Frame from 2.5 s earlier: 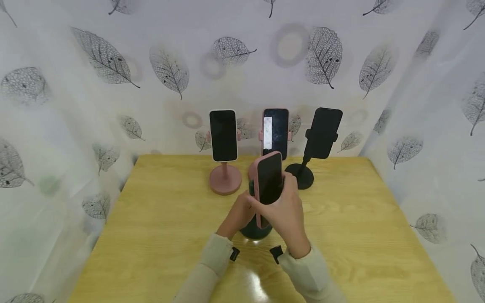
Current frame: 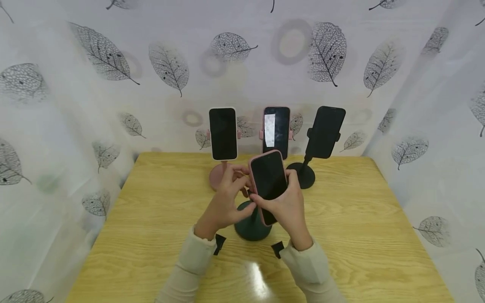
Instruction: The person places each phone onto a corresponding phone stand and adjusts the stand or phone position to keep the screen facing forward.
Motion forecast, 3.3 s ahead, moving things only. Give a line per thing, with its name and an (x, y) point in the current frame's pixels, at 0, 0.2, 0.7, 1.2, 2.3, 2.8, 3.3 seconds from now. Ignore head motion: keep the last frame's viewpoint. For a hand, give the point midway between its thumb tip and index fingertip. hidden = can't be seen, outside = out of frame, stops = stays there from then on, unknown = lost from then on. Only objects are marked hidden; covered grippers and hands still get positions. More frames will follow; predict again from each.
large phone in pink case: (270, 185) (270, 185) (268, 185) (265, 187) (258, 190) (207, 165) (171, 147)
dark green phone stand: (254, 220) (254, 220) (251, 221) (250, 224) (248, 229) (211, 203) (186, 186)
right hand: (264, 184) (266, 183) (272, 182) (275, 185) (262, 211) (283, 214) (289, 219)

